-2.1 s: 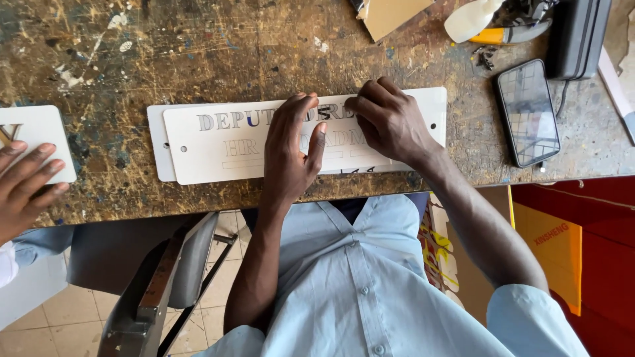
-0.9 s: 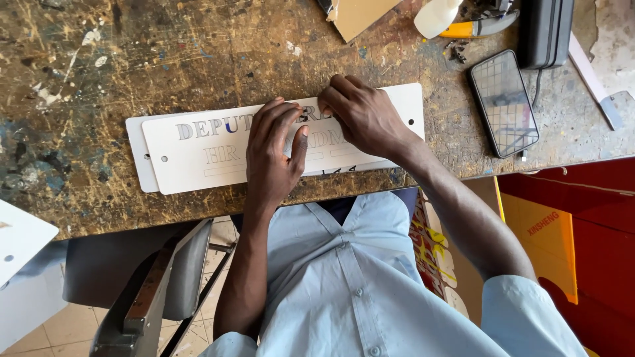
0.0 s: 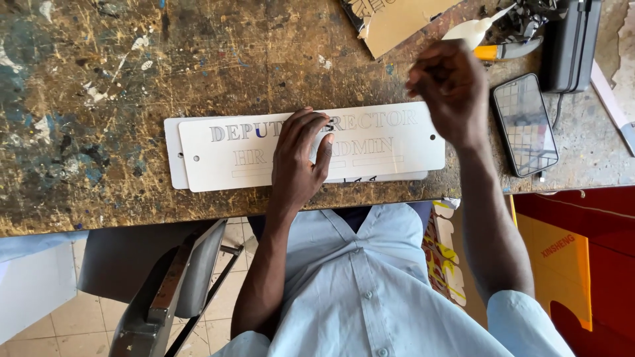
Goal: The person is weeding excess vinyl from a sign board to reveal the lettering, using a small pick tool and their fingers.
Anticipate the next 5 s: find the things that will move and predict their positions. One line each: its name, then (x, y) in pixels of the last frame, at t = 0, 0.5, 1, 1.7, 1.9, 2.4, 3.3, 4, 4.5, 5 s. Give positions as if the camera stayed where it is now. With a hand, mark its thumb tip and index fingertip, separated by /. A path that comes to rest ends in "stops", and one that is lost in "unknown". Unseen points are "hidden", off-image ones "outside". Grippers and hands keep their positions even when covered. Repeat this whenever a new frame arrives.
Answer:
white lettered sign board: (314, 146) (316, 146) (315, 145) (314, 146) (312, 147) (310, 146) (304, 143) (301, 137) (317, 145) (319, 148)
left hand: (328, 137)/(328, 119) (329, 137)/(329, 120) (329, 137)/(329, 120) (310, 142)/(313, 108) (311, 141)/(314, 106) (318, 137)/(318, 110) (308, 138)/(307, 118) (312, 137)/(312, 121) (311, 136)/(314, 130) (317, 138)/(318, 132)
right hand: (411, 71)/(422, 61) (448, 79)/(459, 78) (474, 80)/(462, 79) (329, 116)/(325, 121) (333, 121)/(327, 123) (337, 125)/(329, 125) (336, 121)/(326, 122) (335, 124)/(320, 123) (332, 126)/(329, 127) (336, 125)/(337, 130)

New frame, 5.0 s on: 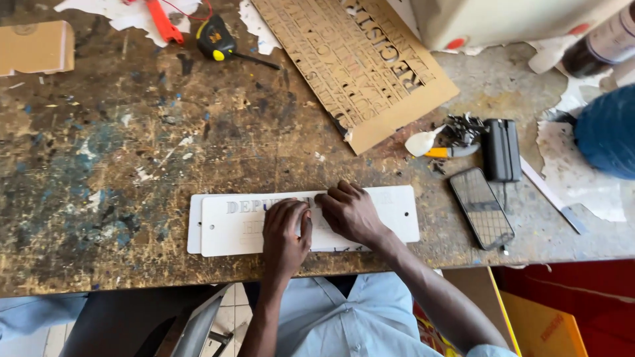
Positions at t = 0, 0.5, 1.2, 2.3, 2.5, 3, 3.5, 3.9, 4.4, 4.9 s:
right hand: (324, 202)/(324, 206) (322, 204)/(323, 206) (321, 199)/(322, 204) (318, 193)/(316, 198) (325, 198)/(322, 203) (372, 172)/(375, 169) (321, 195)/(315, 195) (323, 199)/(317, 202) (323, 199)/(316, 201) (322, 206)/(316, 208)

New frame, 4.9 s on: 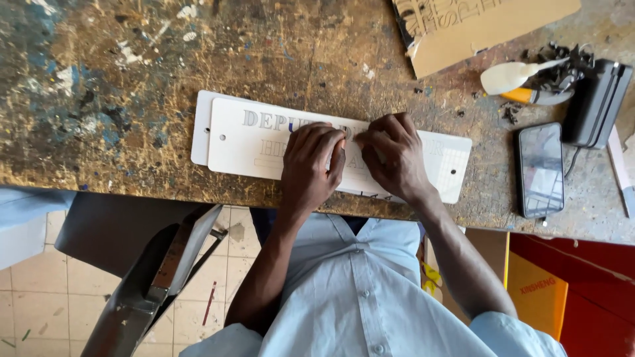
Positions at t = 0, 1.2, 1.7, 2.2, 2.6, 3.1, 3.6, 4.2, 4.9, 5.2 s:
long white paper strip: hidden hidden hidden hidden hidden hidden hidden hidden (448, 231) (479, 254)
left hand: (341, 143)/(345, 136) (342, 142)/(346, 135) (341, 143)/(347, 136) (343, 143)/(347, 136) (343, 142)/(348, 136) (344, 142)/(349, 136) (347, 143)/(351, 137) (405, 175)/(409, 165) (458, 229)/(462, 242) (471, 256)/(462, 276)
right hand: (365, 141)/(358, 142) (400, 132)/(397, 133) (422, 100)/(414, 97) (374, 130)/(368, 136) (378, 130)/(367, 133) (382, 134)/(376, 140) (387, 135)/(377, 135) (483, 217)/(480, 214) (489, 242)/(480, 236) (497, 240)/(495, 234)

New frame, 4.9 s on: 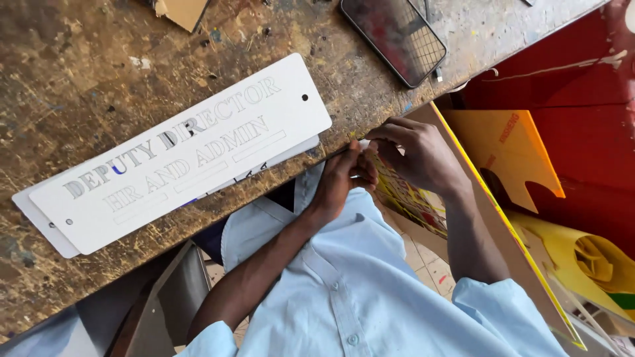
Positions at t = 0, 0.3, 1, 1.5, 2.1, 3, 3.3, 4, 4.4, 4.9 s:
long white paper strip: (367, 145) (406, 146) (474, 117) stops
left hand: (356, 143)/(377, 149) (388, 159)/(391, 183) (207, 153)/(224, 149) (117, 183)/(116, 170) (112, 184)/(113, 172) (117, 183)/(116, 169) stops
right hand: (378, 141)/(368, 141) (380, 136)/(373, 132) (294, 137)/(286, 140) (173, 115)/(166, 120) (180, 116)/(181, 123) (196, 105)/(184, 117) (187, 112)/(182, 117) (186, 124)/(184, 128) (185, 123)/(186, 128) (190, 121)/(189, 132)

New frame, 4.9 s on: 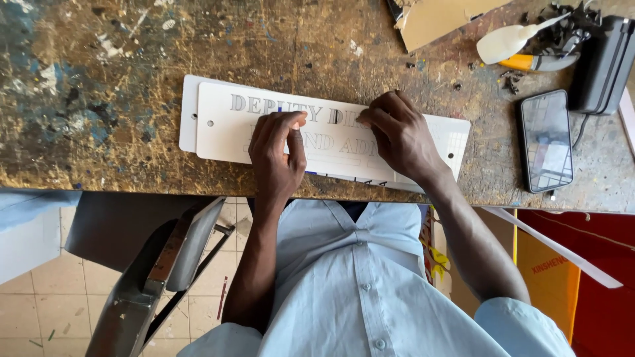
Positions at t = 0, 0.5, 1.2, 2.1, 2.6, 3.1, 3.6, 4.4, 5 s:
left hand: (291, 125)/(308, 116) (292, 126)/(308, 116) (294, 126)/(305, 116) (351, 127)/(332, 81) (329, 117)/(306, 64) (294, 112)/(274, 83) (294, 111)/(276, 87) stops
right hand: (368, 116)/(362, 123) (369, 120)/(364, 118) (409, 91)/(405, 71) (404, 96)/(400, 78) (403, 97)/(395, 87) (340, 104)/(334, 111) (343, 108)/(335, 115) (347, 113)/(339, 117) (351, 115)/(337, 118)

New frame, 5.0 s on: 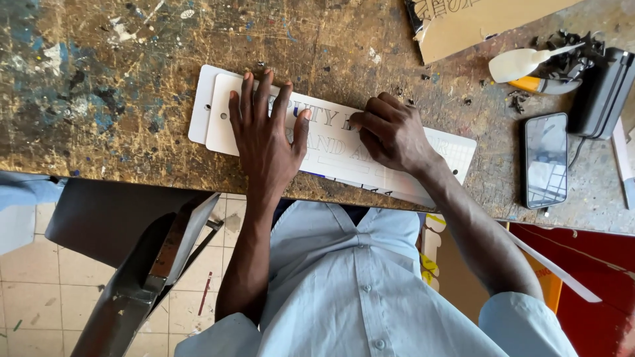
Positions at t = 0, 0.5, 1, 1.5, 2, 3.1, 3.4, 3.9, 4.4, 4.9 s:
right hand: (365, 121)/(352, 123) (365, 119)/(357, 124) (364, 127)/(355, 131) (354, 128)/(350, 123) (375, 109)/(371, 114) (392, 89)/(391, 67) (379, 95)/(369, 97) (337, 111)/(327, 115) stops

